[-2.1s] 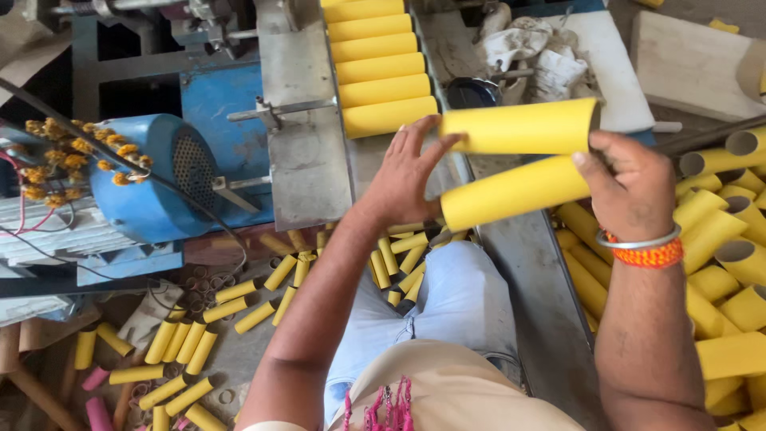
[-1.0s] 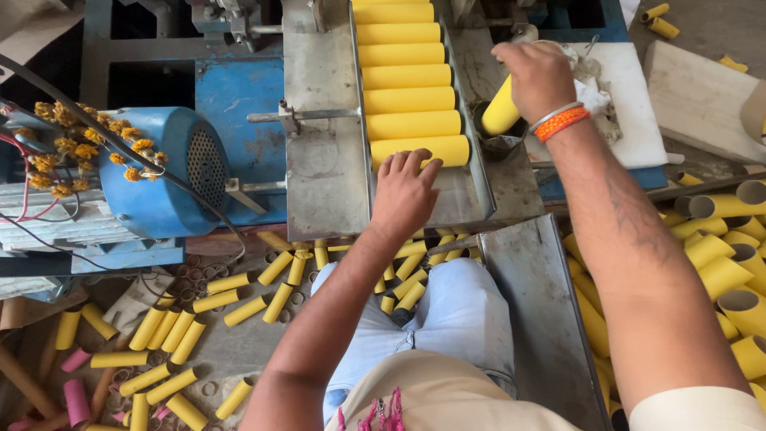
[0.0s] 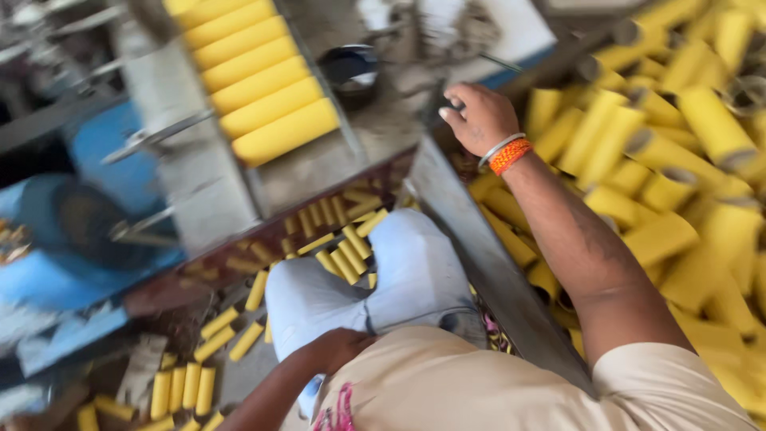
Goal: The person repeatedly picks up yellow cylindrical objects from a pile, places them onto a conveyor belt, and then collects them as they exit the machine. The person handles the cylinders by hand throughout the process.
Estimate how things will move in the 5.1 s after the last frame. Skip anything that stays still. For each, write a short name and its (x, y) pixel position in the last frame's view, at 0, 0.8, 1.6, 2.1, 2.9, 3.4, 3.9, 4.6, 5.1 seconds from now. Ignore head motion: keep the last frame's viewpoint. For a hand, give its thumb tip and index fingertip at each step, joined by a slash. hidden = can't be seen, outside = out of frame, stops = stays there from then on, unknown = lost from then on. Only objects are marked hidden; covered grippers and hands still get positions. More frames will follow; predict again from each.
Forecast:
yellow cardboard tube: hidden hidden (530, 87) (288, 129) (251, 83) stops
yellow cardboard tube: hidden hidden (516, 126) (306, 155) (264, 114) stops
yellow cardboard tube: hidden hidden hidden hidden hidden hidden (545, 143) (261, 128) (248, 100)
yellow cardboard tube: hidden hidden hidden hidden hidden hidden (554, 178) (282, 160) (261, 135)
left hand: (375, 346)/(377, 341) (384, 294)/(371, 289) (294, 232)/(280, 215) (319, 188)/(290, 113) (379, 210)/(363, 149) (401, 220)/(387, 170) (398, 215)/(388, 166) (290, 186)/(261, 149) (393, 209)/(389, 167)
right hand: (445, 116)/(451, 101) (532, 180)/(544, 176) (588, 108)/(590, 102) (347, 120)/(335, 111) (566, 123)/(562, 100) (542, 101)/(542, 95) (562, 133)/(549, 123) (311, 108)/(311, 96) (539, 227)/(543, 206)

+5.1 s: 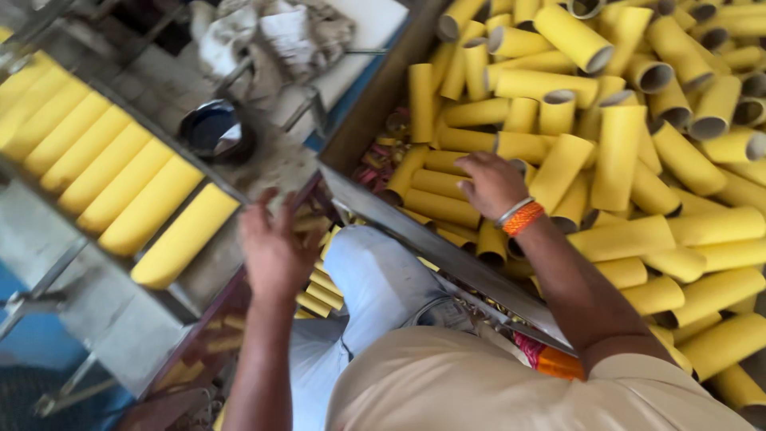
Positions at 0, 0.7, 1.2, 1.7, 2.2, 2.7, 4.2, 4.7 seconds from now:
yellow cardboard tube: hidden (495, 135) (279, 126) (166, 181) (167, 234) (90, 195) stops
yellow cardboard tube: hidden (483, 173) (304, 166) (206, 207) (206, 249) (121, 218) stops
yellow cardboard tube: hidden hidden hidden hidden hidden (412, 89) (170, 210) (159, 232)
yellow cardboard tube: hidden hidden hidden hidden hidden (388, 140) (205, 234) (196, 247)
left hand: (317, 233)/(292, 196) (431, 212)/(421, 175) (310, 221)/(249, 176) (232, 246)/(159, 223) (226, 276)/(165, 247) (381, 222)/(354, 178) (229, 246)/(170, 223) (217, 270)/(156, 247)
right hand: (458, 181)/(454, 161) (477, 158)/(468, 152) (319, 105)/(313, 81) (187, 161)/(172, 140) (341, 153)/(331, 136) (412, 130)/(421, 99) (196, 175)/(178, 162) (364, 116)/(363, 99)

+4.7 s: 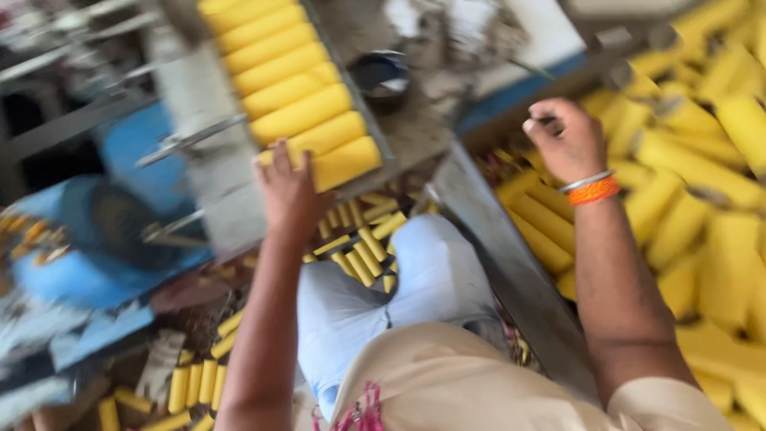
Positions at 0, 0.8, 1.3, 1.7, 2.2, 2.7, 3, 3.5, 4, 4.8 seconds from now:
yellow cardboard tube: (314, 140) (292, 101) stops
yellow cardboard tube: (335, 165) (303, 126) stops
yellow cardboard tube: hidden hidden hidden (562, 230) (380, 101) (319, 151) (294, 121) stops
yellow cardboard tube: hidden hidden hidden (592, 248) (413, 135) (344, 173) (326, 172) (301, 142) stops
yellow cardboard tube: hidden hidden hidden hidden hidden hidden hidden (609, 177) (602, 169) (386, 123)
yellow cardboard tube: hidden hidden hidden hidden hidden hidden (574, 181) (574, 181) (572, 178) (375, 179)
left hand: (337, 193)/(307, 150) (514, 226)/(508, 202) (516, 226)/(507, 203) (515, 236)/(512, 201) (413, 186)/(383, 130) (334, 203)/(312, 159) (381, 200)/(356, 151) (509, 262)/(511, 216) (508, 254)/(509, 215) (367, 224)/(317, 189)
right hand: (529, 127)/(536, 113) (481, 222)/(494, 190) (511, 215)/(527, 203) (581, 221)/(581, 210) (443, 87)/(445, 87) (442, 119)/(448, 106) (596, 171)/(605, 162) (576, 200)/(598, 178) (586, 197)/(614, 174) (435, 114)/(439, 79)

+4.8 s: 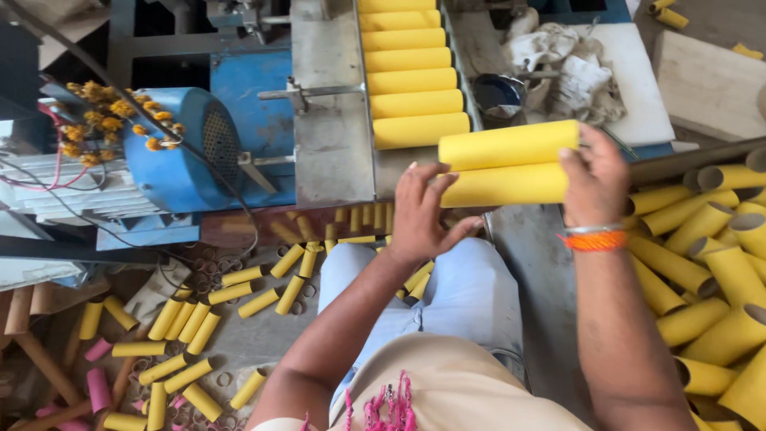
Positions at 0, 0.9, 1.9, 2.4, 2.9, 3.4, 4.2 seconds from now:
yellow cardboard tube: (509, 145) (422, 144) (428, 95) stops
yellow cardboard tube: (503, 186) (434, 172) (433, 120) stops
yellow cardboard tube: hidden hidden hidden hidden (582, 258) (601, 224) (429, 146)
yellow cardboard tube: hidden hidden hidden hidden (588, 282) (595, 255) (440, 173)
left hand: (479, 222)/(452, 176) (426, 198)/(421, 137) (574, 289)/(572, 263) (577, 294)/(566, 277) (578, 293)/(583, 261) (558, 279)/(565, 239) (430, 194)/(419, 150)
right hand: (561, 151)/(576, 124) (588, 192)/(597, 179) (515, 267)/(520, 252) (542, 322)/(540, 315) (597, 277)/(582, 265) (614, 237)/(604, 225) (517, 166)/(515, 145)

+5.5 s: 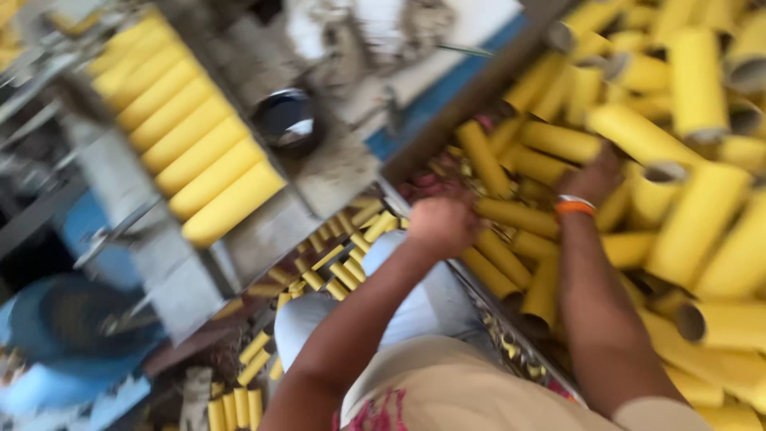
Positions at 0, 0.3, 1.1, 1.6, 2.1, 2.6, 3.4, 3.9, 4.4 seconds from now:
yellow cardboard tube: (563, 142) (546, 143) (238, 185) (196, 170) stops
yellow cardboard tube: (541, 168) (533, 171) (277, 206) (244, 221) (210, 188) stops
yellow cardboard tube: hidden hidden hidden hidden hidden hidden (237, 249) (228, 201) (187, 187)
yellow cardboard tube: hidden hidden hidden hidden hidden hidden (275, 287) (194, 72) (197, 62)
left hand: (487, 225)/(469, 209) (493, 226)/(484, 201) (297, 219)/(258, 186) (312, 226)/(272, 179) (449, 257)/(441, 209) (451, 251)/(443, 209) (284, 248)/(259, 187) (263, 205)/(236, 169) (279, 234)/(250, 204)
right hand: (570, 166)/(609, 137) (569, 155)/(589, 125) (272, 152)/(268, 134) (514, 154)/(520, 137) (532, 219)/(519, 204) (543, 187)/(544, 179) (290, 216)/(288, 194) (218, 22)/outside (213, 24)/outside

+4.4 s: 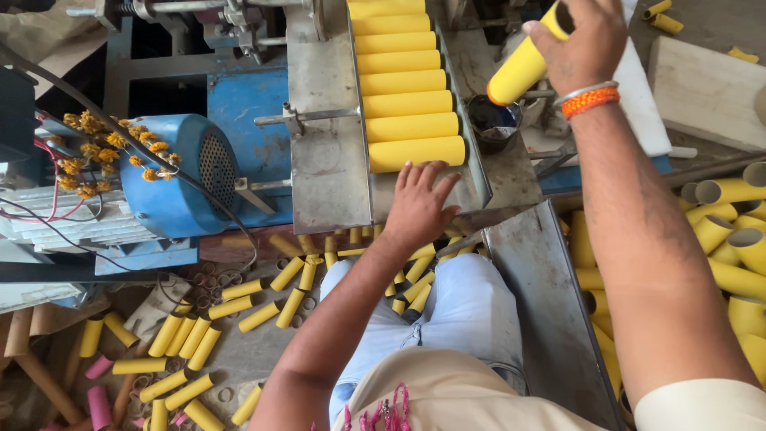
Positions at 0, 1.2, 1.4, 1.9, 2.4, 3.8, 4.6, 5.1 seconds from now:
yellow cardboard tube: (527, 57) (411, 139) stops
yellow cardboard tube: hidden hidden hidden (655, 292) (656, 274) (420, 130) stops
yellow cardboard tube: hidden hidden hidden (569, 289) (631, 280) (427, 159) stops
left hand: (456, 211)/(457, 174) (485, 292)/(492, 266) (533, 309)/(541, 293) (594, 320)/(592, 300) (609, 317)/(610, 300) (542, 274)/(552, 234) (574, 313)/(574, 288) (566, 296)/(557, 244)
right hand: (533, 38)/(558, 11) (532, 122)/(537, 114) (634, 217)/(635, 216) (584, 277)/(607, 260) (655, 288)/(682, 280) (603, 286)/(614, 271) (540, 258)/(543, 253) (699, 219)/(723, 205)

